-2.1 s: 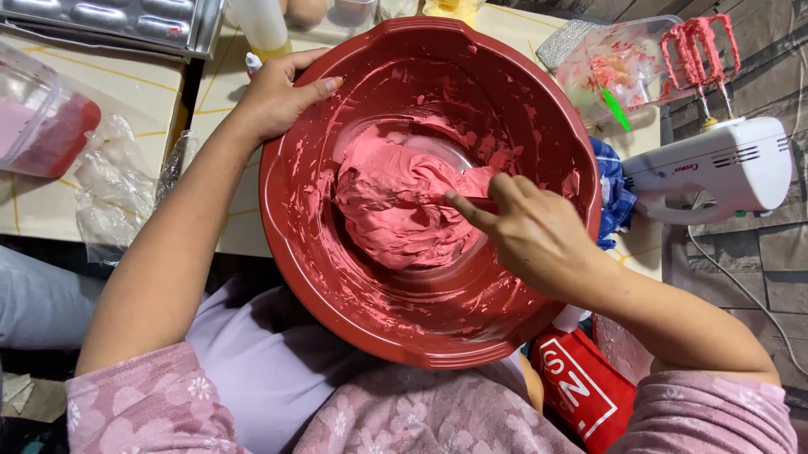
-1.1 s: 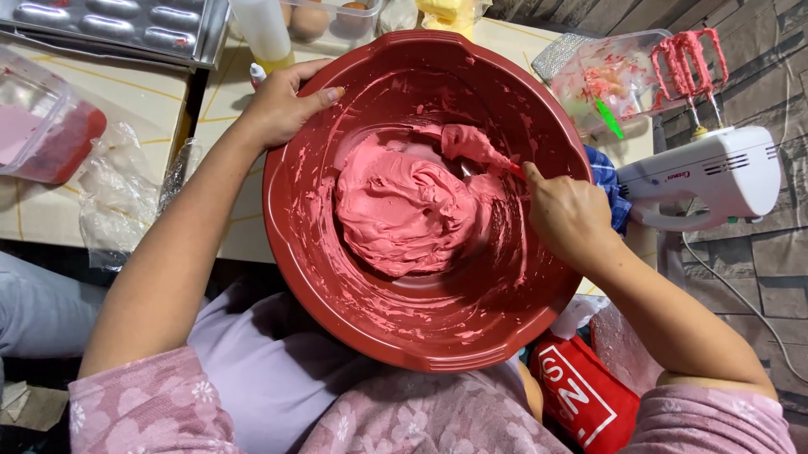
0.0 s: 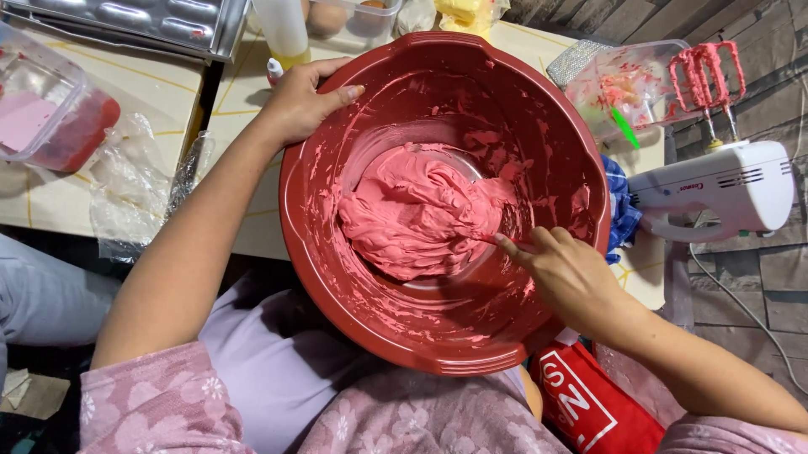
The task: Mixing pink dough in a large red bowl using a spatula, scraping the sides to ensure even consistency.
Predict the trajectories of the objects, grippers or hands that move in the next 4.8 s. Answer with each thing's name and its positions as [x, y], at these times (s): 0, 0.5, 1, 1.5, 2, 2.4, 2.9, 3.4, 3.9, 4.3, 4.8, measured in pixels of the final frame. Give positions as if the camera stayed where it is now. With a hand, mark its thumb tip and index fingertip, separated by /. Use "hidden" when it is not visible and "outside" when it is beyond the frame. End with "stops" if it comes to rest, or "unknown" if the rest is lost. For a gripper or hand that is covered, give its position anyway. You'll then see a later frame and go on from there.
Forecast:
red spatula: [477, 235] [528, 138] [535, 176] [521, 147] [537, 200] [527, 262] [467, 282] [416, 283] [446, 201] [511, 166] [458, 194]
left hand: [362, 90]/[357, 62] [362, 88]/[360, 64] [360, 90]/[356, 64] [360, 93]/[354, 66] [360, 94]/[359, 70] [360, 91]/[360, 69] [361, 87]/[361, 60] [362, 87]/[344, 53] [365, 87]/[347, 53] [365, 87]/[348, 58] [357, 90]/[347, 65]
right hand: [560, 268]/[499, 231] [599, 151]/[556, 122] [619, 145]/[564, 155] [592, 135]/[558, 120] [612, 206]/[571, 189] [597, 274]/[590, 286] [510, 323]/[480, 273] [450, 298]/[451, 302] [487, 218]/[484, 236] [562, 227]/[544, 210] [499, 192]/[484, 159]

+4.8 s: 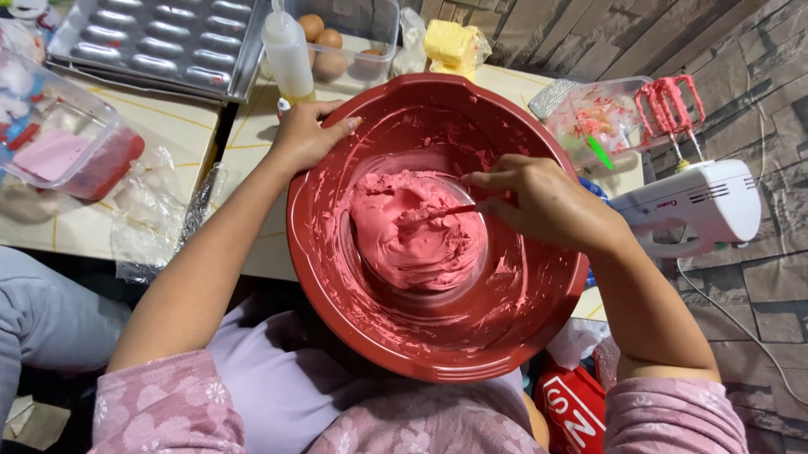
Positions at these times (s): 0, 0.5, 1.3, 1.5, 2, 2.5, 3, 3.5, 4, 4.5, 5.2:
large red mixing bowl: [438, 227] [446, 237] [442, 237] [438, 234] [439, 236] [433, 232] [431, 224] [423, 225] [416, 228] [428, 226] [431, 235]
red spatula: [448, 212] [430, 196] [455, 181] [435, 191] [445, 178] [460, 159] [460, 159] [460, 159] [460, 159] [460, 159] [435, 183]
left hand: [356, 124]/[348, 103] [359, 118]/[355, 106] [380, 90]/[383, 90] [381, 93]/[380, 95] [399, 84]/[374, 101] [395, 102]/[401, 78] [395, 92]/[391, 54] [390, 92]/[382, 55] [384, 79]/[372, 52] [389, 82]/[376, 52] [391, 88]/[382, 70]
right hand: [482, 206]/[468, 178] [466, 133]/[427, 155] [551, 96]/[490, 153] [476, 114]/[448, 172] [484, 93]/[451, 108] [655, 46]/[634, 32] [574, 251]/[590, 236] [568, 253]/[588, 250] [643, 246]/[621, 257] [574, 215]/[571, 208] [472, 92]/[447, 123]

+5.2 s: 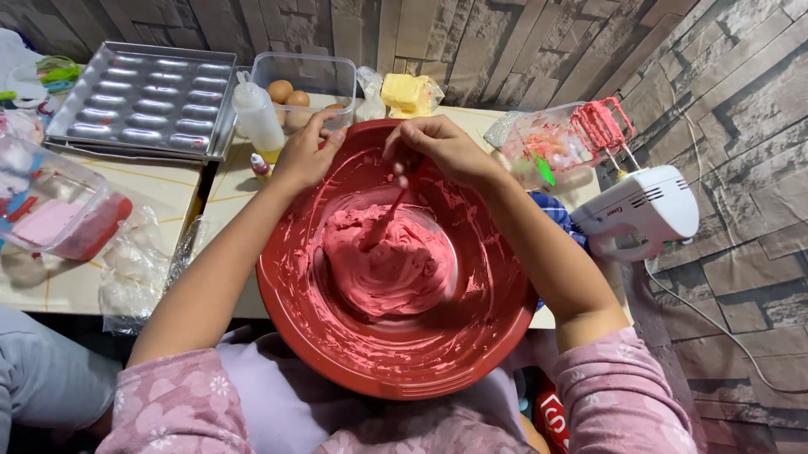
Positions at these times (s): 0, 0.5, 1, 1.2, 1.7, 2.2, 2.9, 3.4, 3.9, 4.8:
large red mixing bowl: [398, 259] [397, 256] [398, 254] [397, 253] [391, 254] [393, 254] [425, 230] [421, 229] [424, 223] [421, 214]
red spatula: [393, 209] [409, 217] [399, 217] [423, 201] [409, 230] [414, 227] [428, 194] [470, 171] [422, 173] [429, 179]
left hand: [344, 131]/[337, 117] [363, 138]/[346, 128] [352, 132]/[344, 131] [355, 139]/[344, 132] [341, 117]/[323, 156] [332, 126]/[328, 143] [349, 126]/[345, 125] [335, 129]/[331, 146] [335, 130]/[333, 139] [331, 111]/[326, 124]
right hand: [402, 127]/[387, 155] [453, 121]/[441, 189] [392, 148]/[418, 188] [459, 113]/[465, 167] [387, 167]/[412, 206] [399, 161]/[416, 209] [400, 105]/[412, 164] [500, 35]/[489, 119] [452, 103]/[458, 147] [469, 105]/[475, 150]

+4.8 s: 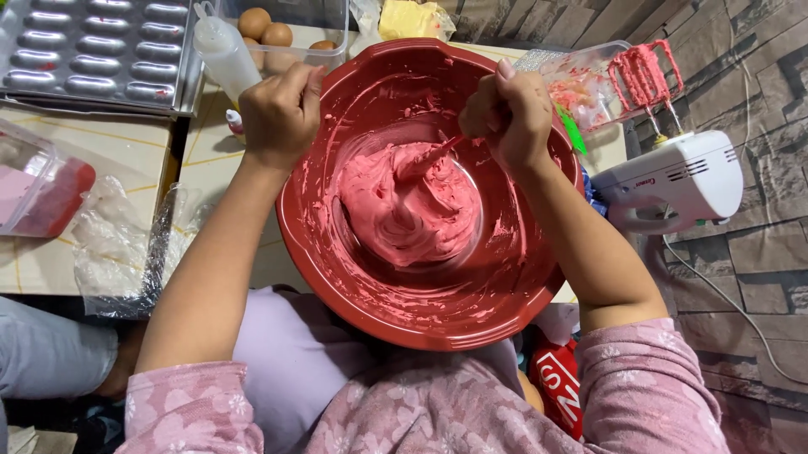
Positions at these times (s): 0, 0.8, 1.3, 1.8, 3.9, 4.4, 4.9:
red spatula: [439, 151] [425, 171] [415, 176] [480, 173] hidden [471, 133] [420, 175]
left hand: [319, 67]/[313, 83] [340, 82]/[325, 101] [345, 92]/[326, 104] [342, 85]/[325, 102] [331, 90]/[315, 103] [338, 88]/[324, 93] [343, 87]/[329, 102]
right hand: [498, 70]/[501, 127] [455, 88]/[475, 142] [396, 108]/[426, 159] [495, 64]/[527, 119] unknown

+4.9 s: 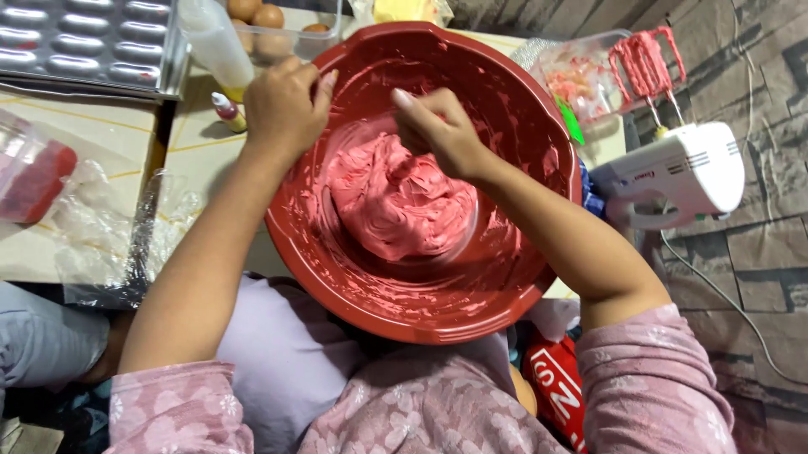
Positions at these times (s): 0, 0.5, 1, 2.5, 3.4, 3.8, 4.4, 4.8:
red spatula: [408, 164] [388, 203] [424, 149] [420, 149] [432, 141] [398, 183] [414, 159] [457, 131]
left hand: [331, 72]/[317, 87] [324, 80]/[316, 86] [325, 83]/[315, 87] [341, 96]/[331, 98] [335, 98]/[311, 52] stops
right hand: [400, 97]/[430, 144] [366, 140]/[412, 175] [522, 69]/[516, 134] [491, 52]/[457, 123] [504, 53]/[492, 103] [392, 133]/[413, 171] [401, 67]/[417, 123] [564, 21]/[522, 95]

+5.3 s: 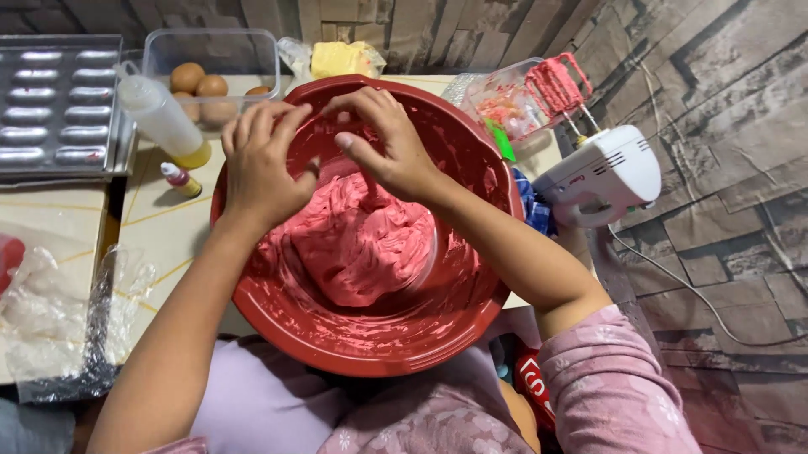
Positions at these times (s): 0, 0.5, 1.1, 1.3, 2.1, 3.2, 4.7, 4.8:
red spatula: [370, 183] [349, 174] [322, 221] [326, 224] [310, 158] [289, 151] [320, 194] [323, 200]
green spatula: [499, 139] [499, 139] [497, 133] [494, 130] [562, 128] [306, 167] [416, 49] [397, 69]
left hand: [309, 166]/[307, 109] [341, 158]/[338, 154] [308, 225]/[309, 229] [305, 234]/[310, 233] [281, 212]/[287, 188] [284, 197]/[289, 201] [284, 247]/[293, 226] [288, 247]/[297, 229]
right hand: [340, 136]/[325, 115] [517, 121]/[499, 107] [499, 134]/[503, 140] [497, 141]/[498, 138] [617, 173]/[583, 145] [391, 193]/[386, 192] [440, 119]/[432, 142] [425, 127]/[421, 158]

